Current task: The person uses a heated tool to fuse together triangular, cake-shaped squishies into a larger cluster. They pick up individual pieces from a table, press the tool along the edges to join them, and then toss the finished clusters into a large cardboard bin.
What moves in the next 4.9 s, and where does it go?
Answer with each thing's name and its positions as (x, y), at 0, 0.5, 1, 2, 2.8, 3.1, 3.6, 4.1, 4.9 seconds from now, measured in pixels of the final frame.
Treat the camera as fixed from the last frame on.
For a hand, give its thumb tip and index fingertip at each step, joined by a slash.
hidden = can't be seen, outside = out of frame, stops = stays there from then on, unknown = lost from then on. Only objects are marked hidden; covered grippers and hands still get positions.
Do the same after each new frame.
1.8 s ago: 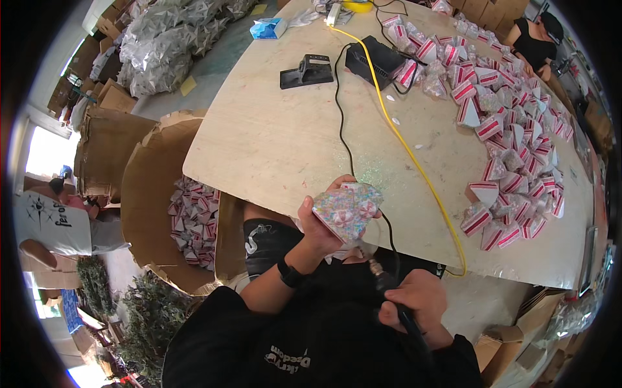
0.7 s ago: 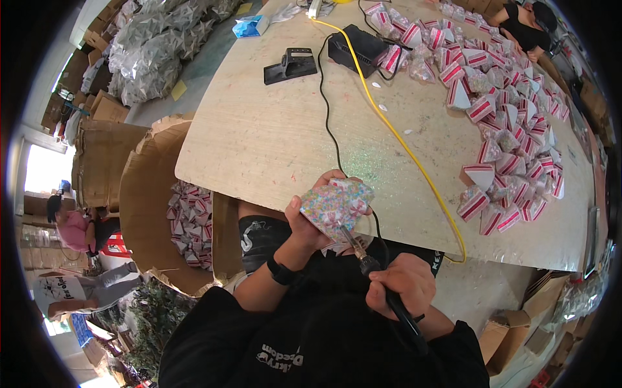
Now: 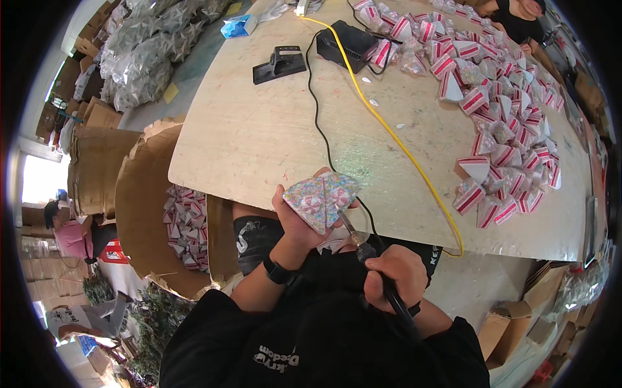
black soldering iron: (373, 262) (382, 256) (379, 251) (389, 253) (376, 256) (374, 253) (370, 251) (371, 248) (384, 244)
joined pair of cake-slice squishies: (322, 200) (318, 200) (316, 201) (309, 200) (302, 199) (304, 199) (303, 200) (300, 200) (293, 193)
left hand: (273, 182)/(332, 169) (263, 185)/(322, 165) (258, 195)/(320, 166) (256, 196)/(314, 166) (247, 182)/(309, 161) (246, 182)/(310, 159) (245, 185)/(311, 160) (250, 199)/(310, 165) (249, 179)/(303, 161)
right hand: (360, 270)/(371, 262) (371, 260)/(382, 257) (375, 255)/(382, 255) (385, 261)/(389, 255) (364, 268)/(374, 258) (363, 262)/(372, 254) (359, 260)/(369, 251) (362, 254)/(369, 245) (376, 258)/(384, 245)

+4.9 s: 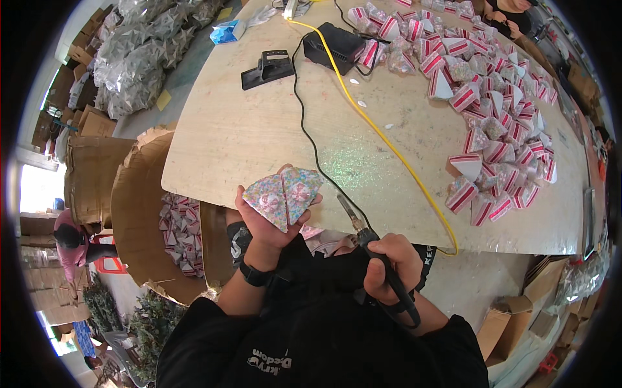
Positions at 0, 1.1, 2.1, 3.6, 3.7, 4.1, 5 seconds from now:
black soldering iron: (373, 245) (432, 197) (491, 239) (400, 192) (398, 191) (397, 196) (420, 204)
cake-slice squishy: (461, 195) (461, 195) hidden (324, 160) (323, 160) (298, 168) (329, 182)
cake-slice squishy: (466, 166) (466, 166) (469, 166) (359, 201) (358, 200) (349, 199) (380, 181)
left hand: (238, 184)/(291, 164) (166, 196)/(137, 202) (456, 202)/(474, 165) (339, 169)/(314, 140) (339, 170)/(314, 142) (307, 175)/(274, 155) (303, 185)/(322, 160)
right hand: (365, 259)/(373, 246) (422, 207)/(429, 189) (475, 236)/(487, 232) (355, 218)/(383, 208) (353, 217)/(381, 206) (355, 217)/(382, 212) (370, 201)/(387, 211)

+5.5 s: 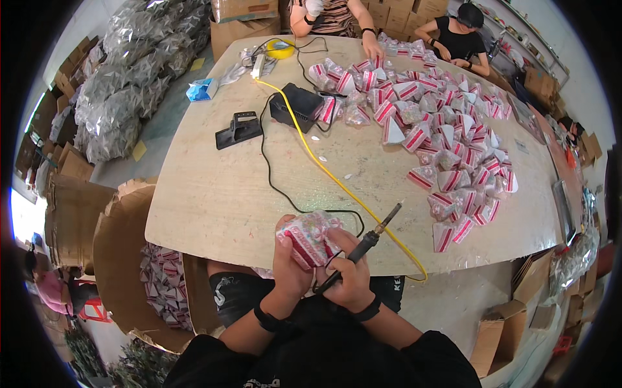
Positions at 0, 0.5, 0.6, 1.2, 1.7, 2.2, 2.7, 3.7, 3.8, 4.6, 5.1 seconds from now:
black soldering iron: (362, 249) (362, 234) (364, 234) (364, 235) (368, 239) (375, 235) (338, 284) (344, 290) (344, 291) (351, 282) (347, 283)
cake-slice squishy: (301, 242) (320, 253) (321, 254) (321, 252) (322, 253) (288, 245) (264, 247) (270, 250) (270, 250) (261, 248) (263, 249)
cake-slice squishy: (323, 233) (334, 248) (333, 247) (333, 245) (336, 248) (313, 237) (286, 232) (293, 238) stops
left hand: (278, 236)/(299, 218) (306, 236)/(323, 225) (306, 234)/(326, 224) (307, 227)/(331, 226) (304, 229)/(334, 226) (258, 228)/(295, 217) (230, 238)/(263, 216) (251, 257)/(275, 223) (251, 257)/(275, 223) (227, 239)/(262, 221) (228, 242)/(264, 222)
right hand: (318, 265)/(330, 261) (317, 287)/(347, 249) (319, 287)/(349, 250) (316, 279)/(348, 247) (317, 288)/(351, 247) (349, 289)/(358, 242) (341, 300)/(343, 281) (340, 295)/(343, 289) (340, 296)/(343, 289) (349, 285)/(353, 277) (341, 287)/(346, 279)

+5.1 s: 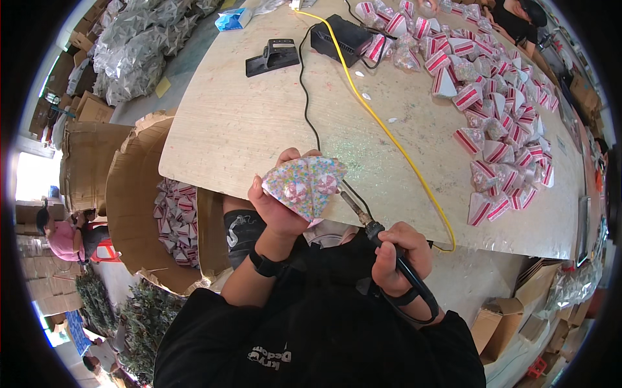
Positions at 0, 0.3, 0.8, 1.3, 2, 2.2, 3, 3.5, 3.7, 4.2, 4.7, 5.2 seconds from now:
black soldering iron: (384, 241) (384, 238) (384, 239) (383, 239) (396, 232) (398, 217) (391, 184) (378, 198) (370, 202) (370, 205) (391, 202) (428, 179)
cake-slice squishy: (291, 186) (293, 189) (294, 189) (290, 191) (281, 187) (278, 184) (269, 186) (268, 186) (269, 186) (270, 187) (224, 171) hidden
cake-slice squishy: (327, 179) (328, 180) (328, 180) (325, 181) (319, 179) (316, 177) (303, 181) (304, 182) (304, 181) (304, 183) (235, 166) hidden
left hand: (250, 175)/(296, 155) (252, 176)/(297, 155) (253, 181)/(299, 157) (257, 195)/(301, 162) (240, 175)/(289, 155) (239, 172)/(288, 150) (232, 176)/(276, 153) (233, 175)/(277, 155) (235, 174)/(278, 154) (234, 176)/(278, 155) (241, 176)/(220, 150) (198, 219)/(184, 219)
right hand: (377, 244)/(383, 235) (377, 240)/(383, 233) (379, 239)/(384, 233) (381, 236)/(384, 231) (397, 242)/(398, 227) (395, 234)/(400, 209) (382, 203)/(389, 173) (372, 208)/(377, 183) (369, 212)/(372, 188) (367, 215)/(369, 194) (384, 201)/(387, 179) (424, 181)/(425, 160)

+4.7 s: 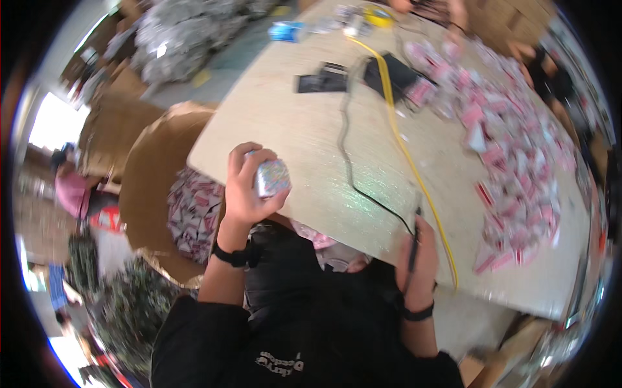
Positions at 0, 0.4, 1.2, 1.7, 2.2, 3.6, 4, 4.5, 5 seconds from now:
black soldering iron: (415, 241) (449, 226) (462, 234) (457, 259) (454, 255) (450, 257) (453, 257) (457, 257) (431, 225)
cake-slice squishy: (444, 105) (444, 105) (444, 105) (444, 105) (447, 100) hidden hidden (396, 175) (355, 208)
cake-slice squishy: (475, 139) (475, 139) (475, 139) (475, 139) (475, 139) (475, 142) (478, 152) (400, 212) (386, 235)
left hand: (284, 187)/(269, 157) (217, 215)/(203, 210) (265, 201)/(253, 203) (403, 169)/(396, 140) (457, 138)/(460, 107) (478, 150)/(463, 126) (476, 168)/(475, 138) (391, 157)/(408, 165) (343, 202)/(364, 188)
right hand: (409, 239)/(416, 219) (446, 227)/(450, 208) (457, 233)/(457, 222) (437, 263)/(452, 254) (430, 264)/(447, 254) (430, 263)/(445, 255) (432, 262)/(447, 254) (442, 260)/(454, 252) (360, 268)/(406, 244)

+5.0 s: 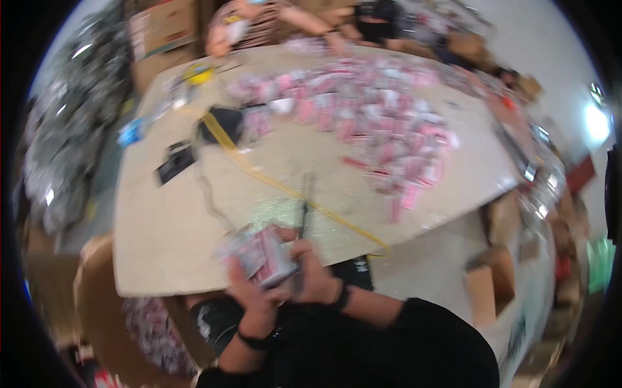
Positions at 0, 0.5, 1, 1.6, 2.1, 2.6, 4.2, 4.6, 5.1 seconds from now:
black soldering iron: (302, 225) (318, 240) (348, 242) (347, 238) (323, 235) (323, 235) (300, 226) (293, 232) (287, 238)
cake-slice squishy: (243, 252) (260, 273) (249, 263) (283, 235) (262, 234) (269, 231) (255, 253) (249, 257) (221, 248)
cake-slice squishy: (273, 257) (298, 267) (317, 254) (320, 236) (291, 242) (298, 236) (268, 269) (263, 273) (242, 257)
left hand: (227, 255)/(240, 233) (239, 279)/(234, 234) (231, 271)/(239, 225) (257, 245)/(268, 219) (259, 247)/(260, 225) (246, 248)/(275, 223) (233, 248)/(266, 234) (234, 253)/(259, 237) (197, 251)/(224, 228)
right hand: (272, 294)/(294, 253) (285, 274)/(297, 248) (327, 253)/(334, 231) (329, 242)/(334, 226) (304, 258)/(310, 229) (302, 256)/(312, 224) (264, 285)/(278, 250) (263, 278)/(276, 255) (309, 287)/(292, 231)

